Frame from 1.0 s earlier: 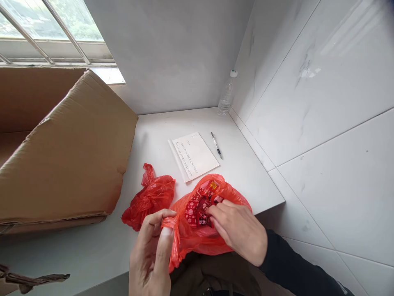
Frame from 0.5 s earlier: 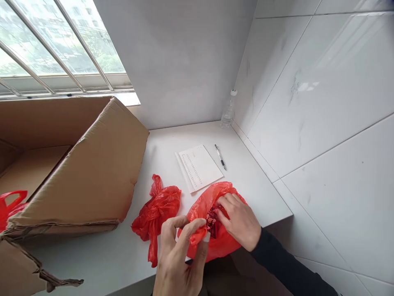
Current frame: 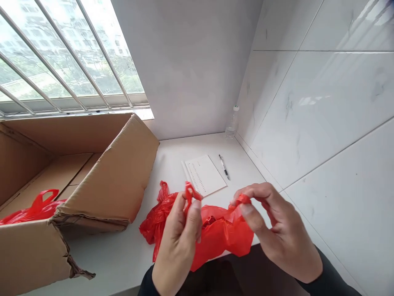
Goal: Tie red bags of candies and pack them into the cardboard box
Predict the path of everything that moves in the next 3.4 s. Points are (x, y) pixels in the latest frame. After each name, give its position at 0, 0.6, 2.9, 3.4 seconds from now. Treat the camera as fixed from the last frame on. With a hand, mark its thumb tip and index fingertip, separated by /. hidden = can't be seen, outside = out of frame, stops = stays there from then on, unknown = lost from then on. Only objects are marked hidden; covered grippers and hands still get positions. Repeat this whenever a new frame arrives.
red plastic bag of candies: (219, 230) (216, 238) (196, 227) (201, 234)
left hand: (200, 207)/(202, 209) (210, 206)/(224, 215) unknown
right hand: (244, 206)/(241, 204) (231, 206)/(225, 207) (222, 190)/(222, 192) (221, 186)/(220, 197)

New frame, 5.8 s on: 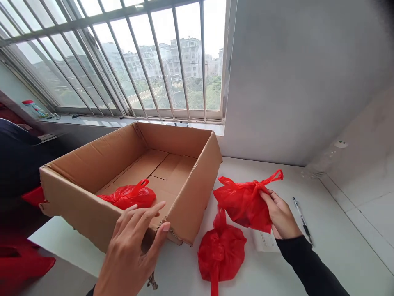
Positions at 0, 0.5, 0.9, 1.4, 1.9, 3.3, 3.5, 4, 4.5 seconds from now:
red plastic bag of candies: (246, 203) (237, 181) stops
red plastic bag of candies: (221, 251) (221, 251) (224, 245) (240, 259) (255, 270) (272, 289) (266, 283) (262, 274) (262, 275)
left hand: (165, 227)/(165, 207) (173, 226)/(173, 206) (192, 220)/(200, 204) (223, 251)/(227, 249) (228, 257)/(226, 234) (253, 288)/(246, 273) (248, 285)/(245, 275) (244, 281)/(232, 280) (247, 285)/(229, 283)
right hand: (260, 189)/(258, 187) (247, 198)/(251, 186) (240, 243)/(233, 230) (262, 262)/(255, 248) (282, 274)/(278, 256) (277, 291)/(268, 264) (270, 285)/(260, 264) (268, 260)/(264, 260) (264, 268)/(259, 266)

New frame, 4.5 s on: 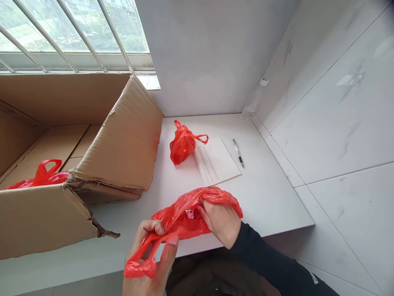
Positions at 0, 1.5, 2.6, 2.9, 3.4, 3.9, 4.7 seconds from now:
left hand: (174, 231)/(161, 237) (173, 235)/(176, 226) (178, 235)/(181, 226) (175, 233)/(177, 225) (175, 234)/(178, 226) (182, 234)/(184, 225) (189, 229)/(189, 221)
right hand: (203, 206)/(201, 207) (202, 229)/(191, 221) (210, 224)/(196, 213) (211, 229)/(199, 216) (226, 224)/(214, 219) unknown

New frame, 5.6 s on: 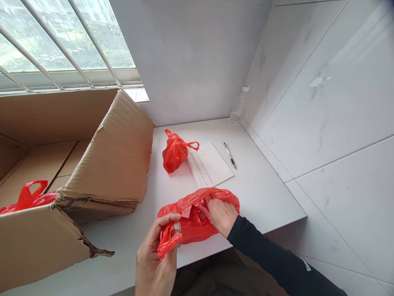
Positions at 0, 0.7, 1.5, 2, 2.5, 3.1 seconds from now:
red plastic bag of candies: (196, 216) (196, 217) (197, 224) (200, 231) (198, 231) (193, 230)
right hand: (206, 206)/(206, 203) (217, 202)/(208, 192) (245, 187)/(237, 177) (218, 218)/(203, 205) (202, 194)/(190, 180) (195, 194)/(183, 190)

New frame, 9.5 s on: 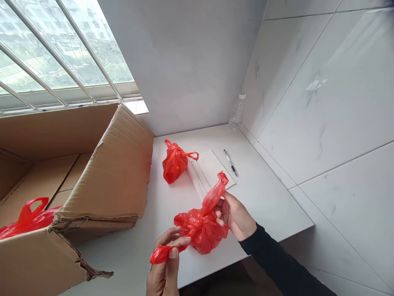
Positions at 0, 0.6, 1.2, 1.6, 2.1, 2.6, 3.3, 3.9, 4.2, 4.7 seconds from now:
red plastic bag of candies: (203, 228) (203, 225) (202, 229) (202, 231) (198, 234) (198, 235) (195, 232) (196, 235) (200, 236) (204, 238)
left hand: (176, 246)/(189, 243) (197, 233)/(198, 212) (176, 243)/(184, 244) (183, 246)/(180, 223) (175, 238)/(178, 231) (179, 233)/(183, 227) (166, 224)/(170, 217) (154, 231)/(164, 226) (191, 225)/(191, 222) (199, 227)/(192, 259)
right hand: (217, 188)/(214, 202) (211, 199)/(208, 209) (220, 195)/(224, 209) (220, 209)/(221, 192) (220, 221)/(216, 211) (215, 217)/(211, 217) (219, 214)/(216, 204) (231, 211)/(228, 217) (211, 222)/(216, 223) (206, 218)/(207, 204)

